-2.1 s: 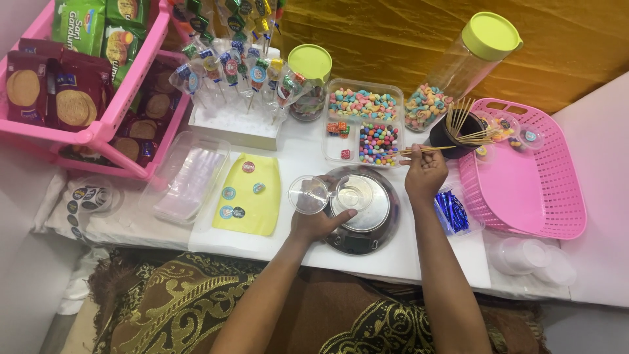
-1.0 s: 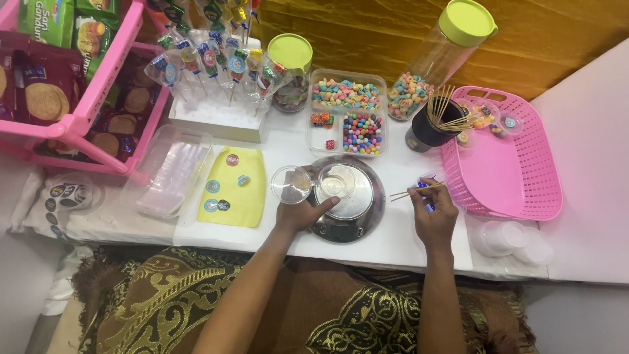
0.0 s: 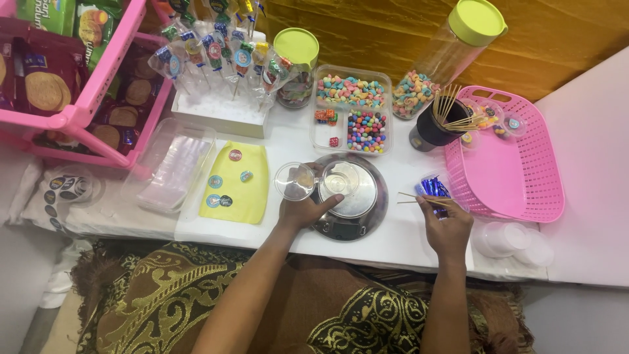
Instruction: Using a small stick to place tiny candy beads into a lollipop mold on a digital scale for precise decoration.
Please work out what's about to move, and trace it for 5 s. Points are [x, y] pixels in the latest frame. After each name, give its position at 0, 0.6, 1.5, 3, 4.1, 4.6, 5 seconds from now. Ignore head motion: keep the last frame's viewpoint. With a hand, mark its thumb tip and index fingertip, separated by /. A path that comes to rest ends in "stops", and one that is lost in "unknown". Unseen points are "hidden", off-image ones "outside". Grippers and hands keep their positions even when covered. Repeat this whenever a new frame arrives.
pair of thin wooden sticks: [425, 199] [404, 137] [402, 137] [417, 150] [421, 151] [370, 178] [371, 179]
right hand: [418, 198]/[426, 198] [389, 139]/[393, 138] [390, 134]/[394, 138] [407, 145]/[412, 151] [409, 145]/[411, 152] [358, 176]/[364, 181] [362, 176]/[367, 179]

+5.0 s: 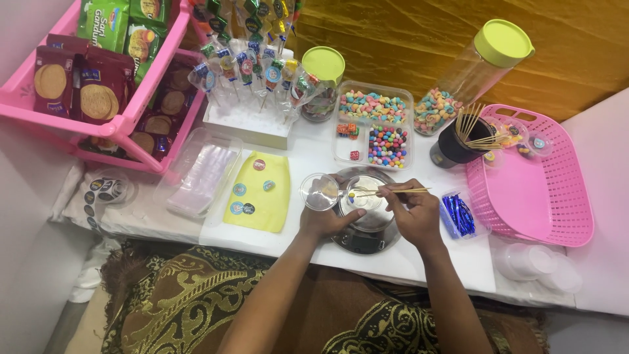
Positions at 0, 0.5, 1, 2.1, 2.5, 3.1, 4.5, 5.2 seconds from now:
pair of thin wooden sticks: [393, 192] [428, 151] [415, 148] [413, 151] [427, 155] [394, 200] [432, 175] [416, 157]
right hand: [384, 189]/[389, 192] [417, 147]/[421, 152] [405, 146]/[410, 150] [405, 147]/[409, 152] [420, 151]/[422, 157] [382, 195]/[387, 204] [427, 169]/[431, 171] [404, 153]/[408, 156]

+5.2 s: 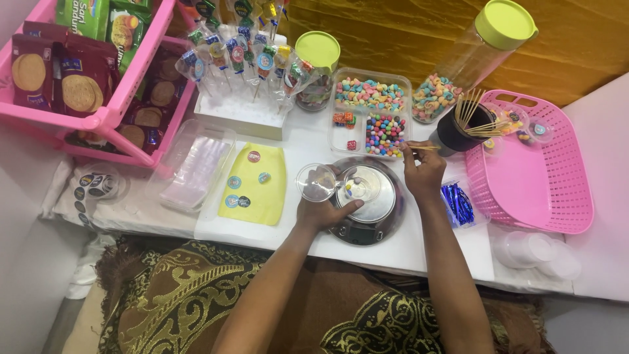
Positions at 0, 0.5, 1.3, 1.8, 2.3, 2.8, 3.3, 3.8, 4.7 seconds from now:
pair of thin wooden sticks: [417, 148] [412, 150] [403, 188] [388, 193] [386, 194] [387, 196] [389, 196] [391, 187] [434, 138]
right hand: [404, 143]/[408, 146] [404, 144]/[406, 148] [397, 182]/[404, 189] [375, 188]/[380, 191] [373, 192]/[378, 194] [375, 194]/[378, 193] [377, 192]/[380, 194] [387, 184]/[387, 186] [423, 136]/[428, 132]

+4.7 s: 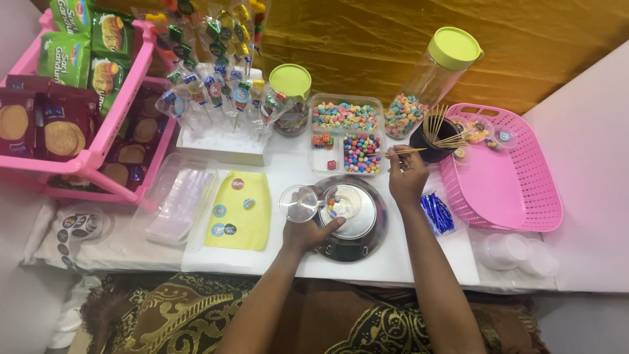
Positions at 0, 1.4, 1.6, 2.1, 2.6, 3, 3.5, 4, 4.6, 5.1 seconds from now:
pair of thin wooden sticks: [401, 152] [407, 176] [385, 197] [383, 199] [407, 160] [396, 159] [410, 164] [374, 202] [401, 195] [390, 153]
green candy bead: hidden [360, 175] [347, 198] [342, 197] stops
pink candy bead: hidden hidden hidden hidden hidden hidden [371, 160] [344, 200] stops
right hand: [391, 151]/[395, 147] [399, 172]/[402, 171] [380, 194]/[384, 194] [374, 197]/[377, 199] [400, 158]/[403, 157] [390, 156]/[392, 157] [403, 162]/[405, 160] [364, 200]/[366, 202] [386, 185]/[389, 188] [383, 152]/[385, 153]

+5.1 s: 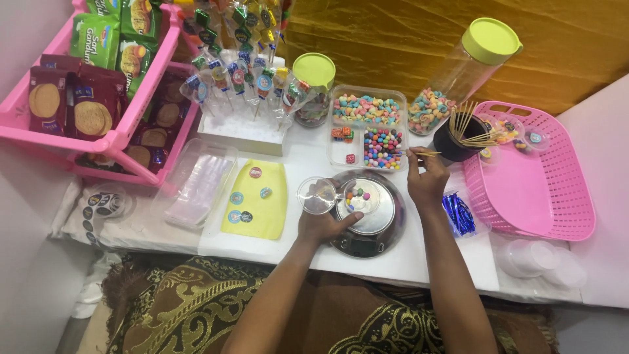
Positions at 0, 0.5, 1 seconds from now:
pair of thin wooden sticks: [417, 152] [416, 153] [430, 190]
right hand: [409, 151]/[411, 152] [409, 150]/[410, 152] [418, 185]/[423, 186]

